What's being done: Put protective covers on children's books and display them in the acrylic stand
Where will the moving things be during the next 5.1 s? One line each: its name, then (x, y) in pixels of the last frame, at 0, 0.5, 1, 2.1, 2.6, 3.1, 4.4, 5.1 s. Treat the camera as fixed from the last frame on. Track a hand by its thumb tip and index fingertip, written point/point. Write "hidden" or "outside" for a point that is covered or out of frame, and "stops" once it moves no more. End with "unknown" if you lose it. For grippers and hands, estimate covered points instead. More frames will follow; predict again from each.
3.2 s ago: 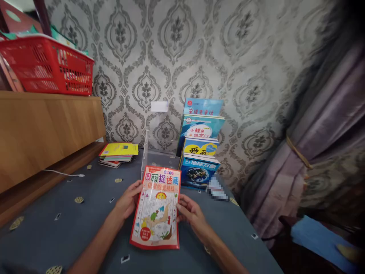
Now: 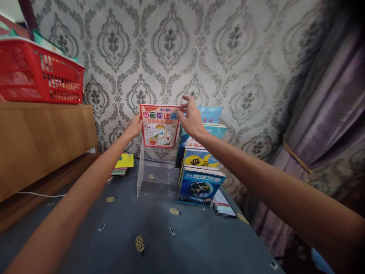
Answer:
left hand: (144, 120)/(146, 119) (148, 120)/(148, 120) (145, 112)/(147, 116) (155, 124)/(153, 121) (155, 124)/(154, 120) (154, 126)/(153, 121) (152, 127)/(153, 122) (151, 119)/(149, 122)
right hand: (178, 111)/(177, 99) (179, 112)/(174, 109) (181, 110)/(176, 108) (186, 110)/(178, 108) (188, 109)/(179, 107) (188, 108)/(180, 106) (187, 110)/(179, 104) (189, 108)/(182, 103)

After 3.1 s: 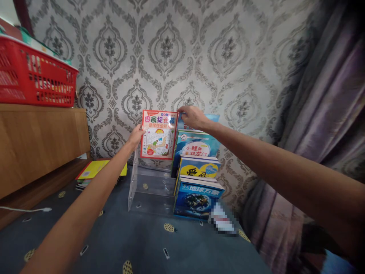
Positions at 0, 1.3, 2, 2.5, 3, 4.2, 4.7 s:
yellow math workbook: (100, 169) (100, 169) (100, 169) (100, 169) (100, 169) (93, 193) (83, 242)
left hand: (148, 132)/(147, 127) (146, 133)/(147, 128) (145, 125)/(143, 128) (151, 126)/(148, 130) (127, 160)/(123, 159) (90, 223)/(106, 205) outside/(105, 250)
right hand: (184, 115)/(176, 112) (182, 116)/(174, 111) (184, 115)/(177, 109) (183, 128)/(173, 126) (169, 230)/(155, 238) outside outside

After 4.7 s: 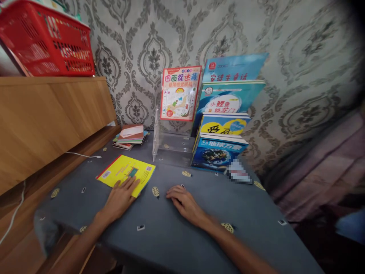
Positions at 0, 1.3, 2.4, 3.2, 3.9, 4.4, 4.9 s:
yellow math workbook: (127, 174) (186, 208) (184, 201) stops
left hand: (135, 193)/(141, 181) (162, 190)/(162, 191) (166, 188)/(169, 180) (159, 186)/(163, 180) (149, 213)/(154, 206) (147, 227)/(155, 216) (146, 226)/(155, 216)
right hand: (172, 197)/(165, 200) (171, 202)/(167, 193) (189, 197)/(194, 182) (196, 195)/(199, 183) (194, 198)/(192, 186) (150, 225)/(143, 209) (155, 186)/(152, 177)

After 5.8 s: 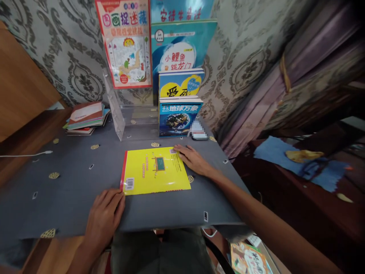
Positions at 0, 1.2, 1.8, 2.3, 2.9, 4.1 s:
yellow math workbook: (155, 169) (155, 169) (155, 169) (155, 169) (155, 173) (150, 151)
left hand: (123, 198)/(126, 196) (181, 202)/(187, 190) (133, 210)/(143, 194) (136, 207)/(142, 195) (148, 195)/(150, 182) (120, 160)/(121, 172)
right hand: (178, 155)/(171, 149) (177, 157)/(174, 147) (156, 171)/(148, 165) (156, 162)/(153, 153) (159, 165)/(157, 157) (167, 162)/(159, 152)

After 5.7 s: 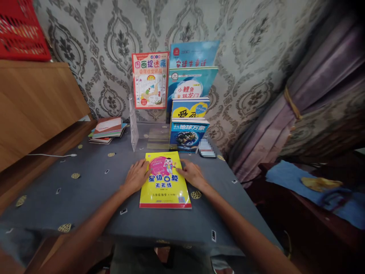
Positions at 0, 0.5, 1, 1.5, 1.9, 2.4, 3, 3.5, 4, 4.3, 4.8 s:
left hand: (150, 170)/(150, 165) (151, 169)/(152, 163) (152, 163)/(151, 161) (150, 163)/(152, 159) (150, 163)/(152, 158) (150, 163)/(152, 158) (156, 164)/(160, 161) (162, 163)/(159, 163) (180, 165)/(173, 160) (179, 162)/(173, 164) (176, 160)/(172, 165)
right hand: (177, 169)/(178, 162) (171, 168)/(171, 159) (169, 164)/(172, 156) (154, 167)/(153, 159) (161, 164)/(163, 155) (172, 162)/(171, 155) (173, 161)/(172, 156) (177, 158)/(173, 160) (182, 154)/(176, 155) (184, 151)/(179, 151) (185, 150)/(180, 152)

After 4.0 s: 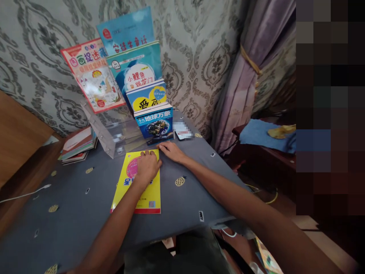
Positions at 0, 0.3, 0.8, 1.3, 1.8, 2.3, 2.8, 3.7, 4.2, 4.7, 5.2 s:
left hand: (159, 159)/(152, 155) (156, 156)/(153, 159) (153, 154)/(152, 160) (153, 155)/(152, 161) (142, 155)/(143, 157) (140, 157)/(144, 151) (150, 160)/(161, 153) (152, 164)/(161, 158) (156, 220)/(160, 193) (162, 207)/(162, 193) (156, 201)/(161, 198)
right hand: (159, 146)/(155, 148) (160, 142)/(155, 144) (160, 141)/(157, 144) (161, 138)/(156, 140) (158, 145)/(157, 150) (159, 144)/(157, 149) (160, 142)/(156, 144) (156, 149)/(156, 154) (156, 152)/(155, 152) (153, 159)/(150, 158) (159, 183)/(154, 187)

